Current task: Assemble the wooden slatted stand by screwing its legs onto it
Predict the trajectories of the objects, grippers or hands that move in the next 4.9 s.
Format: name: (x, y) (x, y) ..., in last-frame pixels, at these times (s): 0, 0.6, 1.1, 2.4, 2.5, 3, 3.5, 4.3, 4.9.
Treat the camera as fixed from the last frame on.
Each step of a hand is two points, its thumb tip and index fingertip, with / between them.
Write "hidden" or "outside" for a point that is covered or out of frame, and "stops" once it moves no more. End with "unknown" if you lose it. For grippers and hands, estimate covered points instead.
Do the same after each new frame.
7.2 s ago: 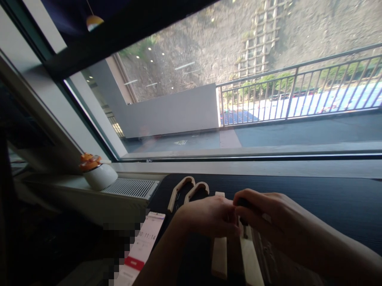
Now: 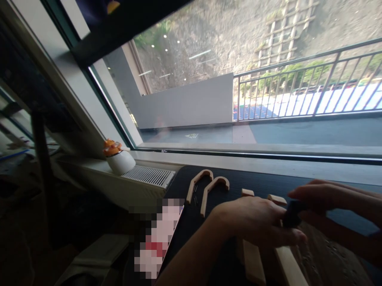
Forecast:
stubby black screwdriver: (291, 216) (299, 219) (297, 220) (294, 189) (296, 190) (296, 197) (298, 195) (300, 193) (299, 189)
wooden slatted stand with legs: (285, 253) (293, 260) (289, 256) (289, 217) (289, 218) (290, 221) stops
left hand: (313, 245)/(297, 238) (314, 247)/(297, 241) (272, 217)/(289, 227) (297, 263)/(298, 202) (294, 264)/(296, 205) (293, 260)/(285, 197) (302, 208)/(295, 216) (297, 205)/(285, 215) (307, 202)/(303, 210)
right hand: (300, 215)/(292, 198) (303, 214)/(294, 207) (291, 216)/(283, 211) (291, 180)/(284, 180) (291, 185)/(287, 185) (295, 193)/(288, 195) (298, 192)/(287, 189) (305, 189)/(291, 181) (308, 186)/(289, 173)

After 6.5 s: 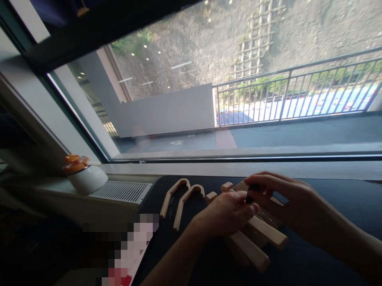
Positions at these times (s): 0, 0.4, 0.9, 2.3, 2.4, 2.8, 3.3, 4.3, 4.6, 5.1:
left hand: (257, 208)/(258, 209) (258, 208)/(257, 208) (257, 207)/(256, 209) (256, 208)/(252, 213) (256, 208)/(252, 213) (255, 209)/(251, 214) (255, 209)/(252, 214) (255, 207)/(253, 214) (255, 210)/(255, 214) (257, 211)/(256, 209)

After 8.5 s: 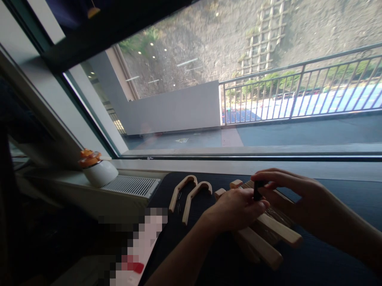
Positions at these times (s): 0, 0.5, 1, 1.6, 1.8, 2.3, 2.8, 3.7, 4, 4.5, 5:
left hand: (269, 205)/(264, 207) (269, 206)/(264, 209) (269, 208)/(263, 209) (267, 206)/(263, 210) (268, 207)/(262, 210) (267, 207)/(260, 210) (267, 208)/(264, 210) (271, 199)/(270, 203) (270, 198)/(269, 203) stops

